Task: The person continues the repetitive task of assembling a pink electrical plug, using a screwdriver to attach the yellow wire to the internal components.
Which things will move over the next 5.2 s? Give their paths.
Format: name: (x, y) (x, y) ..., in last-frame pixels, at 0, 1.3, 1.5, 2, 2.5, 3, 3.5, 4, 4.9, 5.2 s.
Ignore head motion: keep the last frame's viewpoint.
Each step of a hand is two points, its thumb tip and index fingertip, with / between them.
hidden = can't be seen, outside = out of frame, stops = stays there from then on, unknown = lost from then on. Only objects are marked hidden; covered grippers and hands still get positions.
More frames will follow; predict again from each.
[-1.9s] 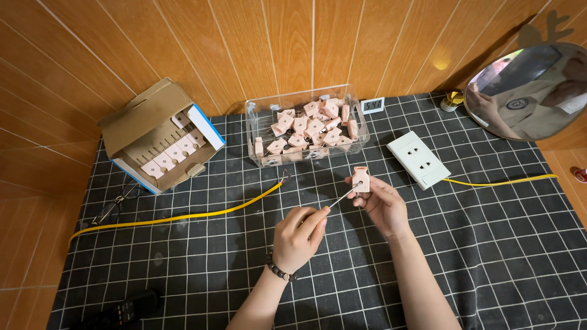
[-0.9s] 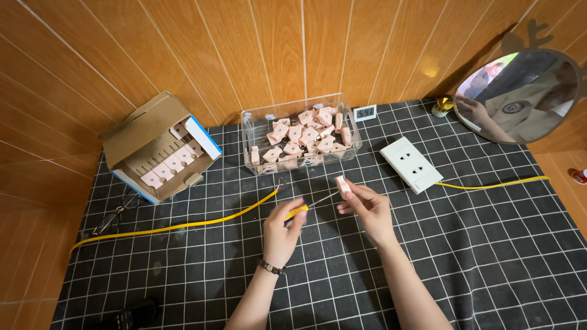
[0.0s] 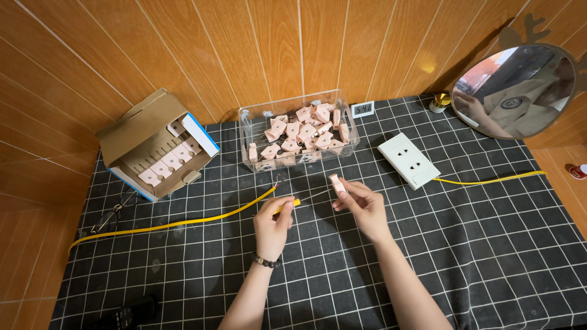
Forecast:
left hand: (289, 202)/(293, 199) (293, 204)/(293, 196) (296, 203)/(294, 194) (300, 207)/(295, 188) (298, 206)/(297, 192) (298, 203)/(300, 198) (288, 198)/(296, 201) (289, 196)/(297, 202) (304, 204)/(302, 205) (307, 206)/(305, 204)

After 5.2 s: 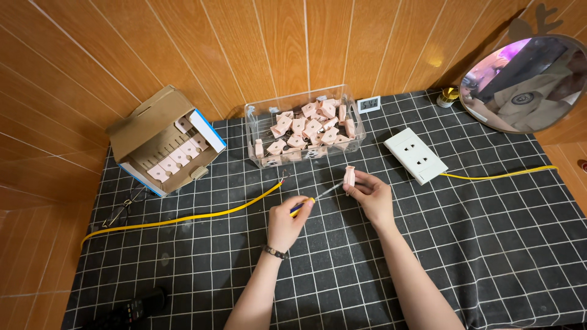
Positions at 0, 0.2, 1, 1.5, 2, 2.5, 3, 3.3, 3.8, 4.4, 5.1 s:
pink plug casing half: (351, 179) (349, 180) (353, 174) (348, 179) (347, 177) (346, 179) (345, 178) (347, 177) (351, 174) (354, 174) (370, 172)
left hand: (312, 201)/(311, 199) (316, 205)/(313, 202) (310, 202)/(309, 195) (310, 205)/(312, 199) (306, 203)/(313, 197) (298, 196)/(302, 194) (295, 194)/(304, 202) (303, 196)/(305, 190) (309, 199)/(306, 193) stops
right hand: (341, 188)/(353, 172) (338, 190)/(350, 173) (356, 178)/(349, 167) (356, 181)/(340, 171) (352, 182)/(350, 172) (345, 184)/(347, 173) (345, 185)/(347, 173) (346, 184)/(348, 172) (348, 181)/(354, 170) (355, 176)/(354, 169) (378, 171)/(379, 170)

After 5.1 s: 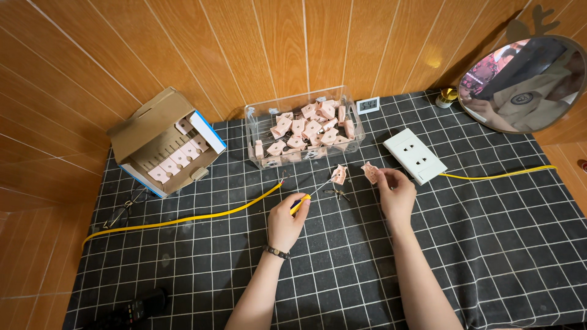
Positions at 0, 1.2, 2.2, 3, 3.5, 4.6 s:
pink plug casing half: (338, 174) (343, 190) (348, 190) (356, 182) (364, 175) (368, 166)
metal plug pin: (332, 192) (332, 192) (332, 192) (332, 192) (332, 192) (347, 203)
right hand: (378, 172)/(379, 171) (336, 200)/(337, 184) (341, 195)/(345, 185) (355, 180)/(355, 175) (360, 181)/(368, 165) (348, 208)/(348, 199)

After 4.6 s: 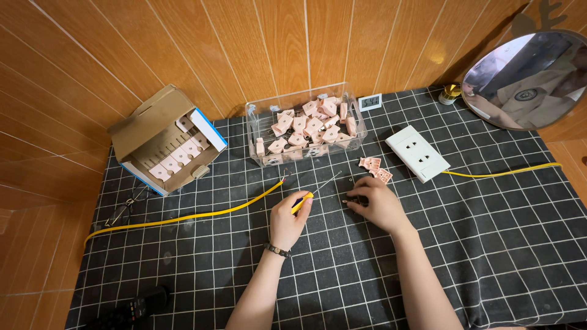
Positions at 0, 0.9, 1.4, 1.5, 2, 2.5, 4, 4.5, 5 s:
yellow and blue screwdriver: (309, 195) (310, 196) (312, 198) (314, 199) (317, 202) (318, 203) (315, 200) (302, 201) (299, 202)
metal plug pin: (349, 201) (354, 179) (356, 183) (355, 183) (359, 189) (359, 188) (355, 188) (340, 190) (338, 200)
left hand: (310, 199)/(307, 192) (312, 200)/(309, 193) (313, 201)/(311, 194) (316, 204)/(314, 195) (315, 205)/(318, 198) (317, 207)/(320, 200) (313, 203)/(314, 191) (287, 190)/(298, 197) (284, 190)/(296, 197)
right hand: (349, 205)/(349, 196) (358, 179)/(357, 175) (359, 180)/(361, 175) (360, 179)/(361, 176) (361, 182)/(359, 176) (362, 183)/(360, 177) (353, 185)/(354, 179) (342, 195)/(340, 190) (357, 220)/(354, 209)

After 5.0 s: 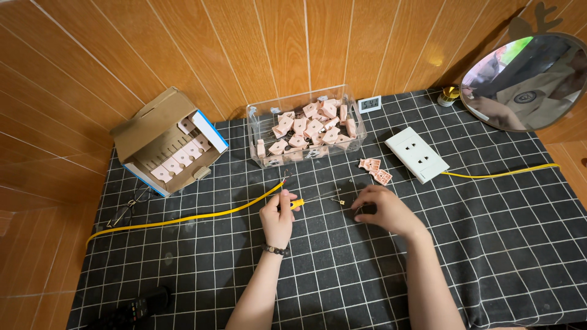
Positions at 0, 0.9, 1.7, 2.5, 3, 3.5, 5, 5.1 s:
yellow and blue screwdriver: (300, 203) (307, 195) (314, 202) stops
metal plug pin: (358, 210) (354, 181) (359, 184) (354, 188) (369, 181) (359, 190) (352, 188) (353, 187)
left hand: (284, 191)/(297, 198) (311, 201)/(306, 191) (314, 206)/(313, 198) (310, 203)/(315, 198) (310, 201)/(308, 195) (315, 206)/(315, 200) (312, 201)/(311, 195) (312, 203)/(314, 192)
right hand: (358, 221)/(354, 210) (362, 182)/(355, 176) (367, 180)/(362, 175) (355, 189)/(354, 184) (373, 175)/(372, 171) (363, 186)/(359, 182) (353, 187)/(351, 184) (354, 186)/(353, 181)

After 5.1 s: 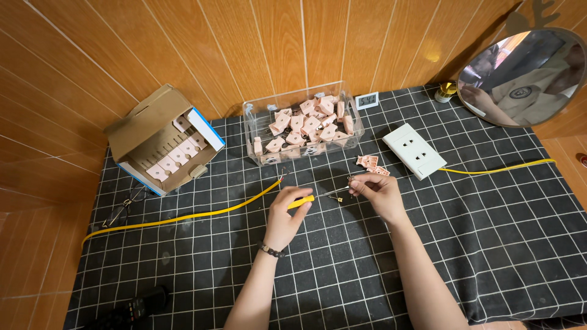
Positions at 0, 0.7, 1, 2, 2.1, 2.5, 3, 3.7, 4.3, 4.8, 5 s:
yellow and blue screwdriver: (310, 198) (309, 202) (329, 215) (340, 227) (340, 227) (340, 227) (340, 227) (340, 227) (319, 214) (305, 202) (305, 203)
metal plug pin: (350, 184) (350, 183) (363, 178) (349, 184) (347, 185) (339, 195) (340, 196) (342, 190) (350, 181) (347, 184) (346, 185)
yellow cable with stripped end: (183, 217) (183, 217) (183, 217) (191, 221) (204, 224) (210, 225) (210, 225) (214, 223) stops
left hand: (309, 200)/(311, 190) (300, 193)/(307, 200) (327, 219)/(330, 211) (290, 193)/(291, 187) (308, 201)/(311, 196) (322, 210)/(326, 204) (325, 213)/(331, 208) (334, 223)/(330, 216) (313, 220)/(311, 212) (301, 206)/(305, 199) (301, 204)/(305, 198)
right hand: (351, 183)/(351, 178) (352, 182)/(351, 177) (368, 171)/(367, 169) (354, 181)/(352, 178) (350, 184)/(348, 180) (343, 194)/(341, 189) (343, 194)/(340, 189) (349, 181)/(345, 180) (357, 175)/(353, 174) (352, 180)/(349, 178) (350, 181)/(348, 179)

